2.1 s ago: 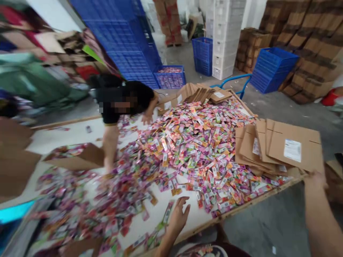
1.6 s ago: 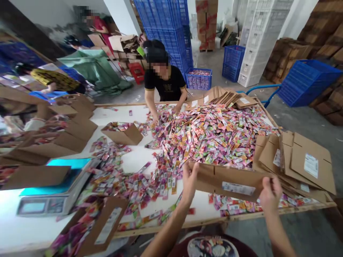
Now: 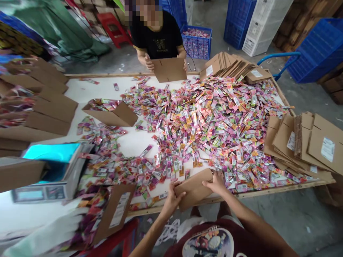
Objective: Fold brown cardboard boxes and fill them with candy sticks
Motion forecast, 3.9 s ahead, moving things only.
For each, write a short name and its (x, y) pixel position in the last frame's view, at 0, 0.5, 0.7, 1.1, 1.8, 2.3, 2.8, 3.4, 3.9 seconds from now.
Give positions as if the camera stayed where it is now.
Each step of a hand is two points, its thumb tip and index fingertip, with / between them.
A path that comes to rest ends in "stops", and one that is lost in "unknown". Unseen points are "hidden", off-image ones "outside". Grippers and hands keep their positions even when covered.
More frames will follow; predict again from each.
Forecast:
brown cardboard box with white label: (194, 189) (201, 181) (170, 181) (136, 196) (155, 179) (158, 183) (160, 181) (169, 184) (169, 178)
bunch of colorful candy sticks: hidden hidden hidden hidden (185, 148) (162, 161) (167, 170) (171, 165) (173, 163)
left hand: (185, 190)/(183, 182) (194, 198)/(192, 178) (164, 193)/(152, 183) (130, 206)/(121, 203) (148, 185)/(148, 183) (163, 189)/(166, 186) (166, 179)/(168, 168) (170, 167)/(175, 166) (171, 167)/(172, 165)
right hand: (204, 181)/(210, 170) (236, 155)/(244, 154) (216, 153)/(222, 151) (219, 137)/(225, 134) (187, 153)/(188, 152) (164, 165)/(164, 167) (173, 181)/(172, 182) (176, 164)/(179, 164) (186, 137)/(190, 140)

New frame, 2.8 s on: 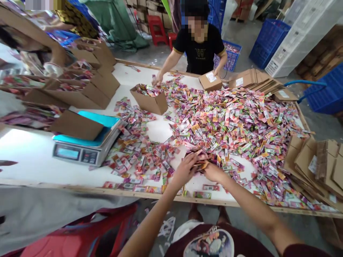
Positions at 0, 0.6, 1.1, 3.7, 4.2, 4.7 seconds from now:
brown cardboard box with white label: (197, 166) (206, 170) (205, 165) hidden (154, 177) (154, 177)
brown cardboard box with white label: hidden hidden hidden outside (263, 179) (222, 177)
bunch of colorful candy sticks: (200, 158) (206, 155) (214, 152) hidden (145, 172) (145, 172)
left hand: (195, 167)/(198, 158) (200, 157)/(204, 158) (200, 158)/(201, 156) unknown
right hand: (200, 170)/(199, 172) (207, 156)/(209, 157) (228, 132)/(228, 136) outside (321, 184)/(306, 183) (245, 188)/(244, 175)

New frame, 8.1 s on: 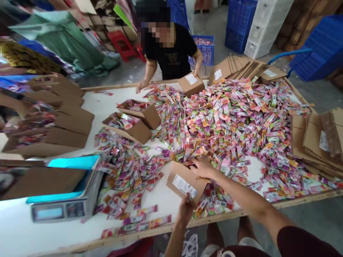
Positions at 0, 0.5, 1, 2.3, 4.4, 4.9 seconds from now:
brown cardboard box with white label: (186, 183) (193, 181) (192, 181) (34, 183) stops
bunch of colorful candy sticks: (195, 158) (192, 173) (200, 175) (195, 175) hidden hidden
left hand: (187, 190)/(192, 185) (187, 190)/(184, 177) (195, 187)/(196, 192) (150, 164)/(147, 158) unknown
right hand: (191, 166)/(188, 160) (200, 188)/(195, 189) (206, 183)/(206, 169) (229, 157)/(232, 147) (326, 176)/(321, 177) outside

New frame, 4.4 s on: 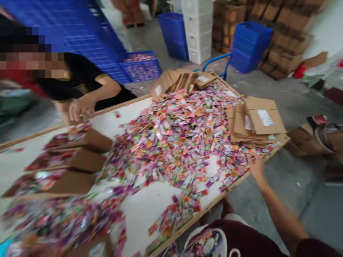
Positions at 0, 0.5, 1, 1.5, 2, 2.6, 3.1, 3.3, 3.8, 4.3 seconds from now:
brown cardboard box with white label: (264, 116) (261, 116) (264, 118) (210, 177) (175, 208) (173, 213) (175, 212) (177, 209) (154, 230) (128, 254)
right hand: (251, 153)/(252, 154) (279, 126)/(282, 128) (277, 132)/(277, 135) (230, 163)/(231, 165) (190, 206)/(187, 189) (181, 201)/(186, 190) (181, 195)/(183, 186) (181, 189)/(184, 184) unknown

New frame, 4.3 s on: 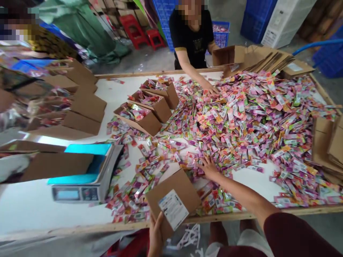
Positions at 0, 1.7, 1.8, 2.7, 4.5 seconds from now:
brown cardboard box with white label: (173, 201) (214, 165) (213, 163) (213, 162) (142, 217)
bunch of colorful candy sticks: (203, 161) (216, 162) (218, 161) (218, 161) (130, 218)
right hand: (201, 176)/(195, 165) (228, 177)/(222, 175) (253, 173)/(254, 160) (251, 177)/(248, 171) (234, 176)/(230, 173)

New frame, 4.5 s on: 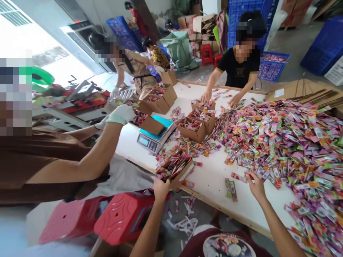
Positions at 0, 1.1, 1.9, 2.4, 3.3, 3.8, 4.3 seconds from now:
brown cardboard box with white label: (176, 170) hidden (190, 165) stops
brown cardboard box with white label: hidden outside outside (309, 202) (274, 194) (284, 196) (241, 172)
bunch of colorful candy sticks: (173, 164) hidden hidden (190, 161) (190, 161) hidden hidden
left hand: (167, 176)/(158, 170) outside (333, 176)/(312, 160) (239, 171)/(240, 168) (235, 189)/(230, 179) (246, 198)/(244, 185) (202, 177)/(194, 171)
right hand: (247, 175)/(244, 173) outside outside (269, 211)/(269, 196) (252, 189)/(258, 184) (273, 192)/(273, 189) (250, 159)/(251, 157)

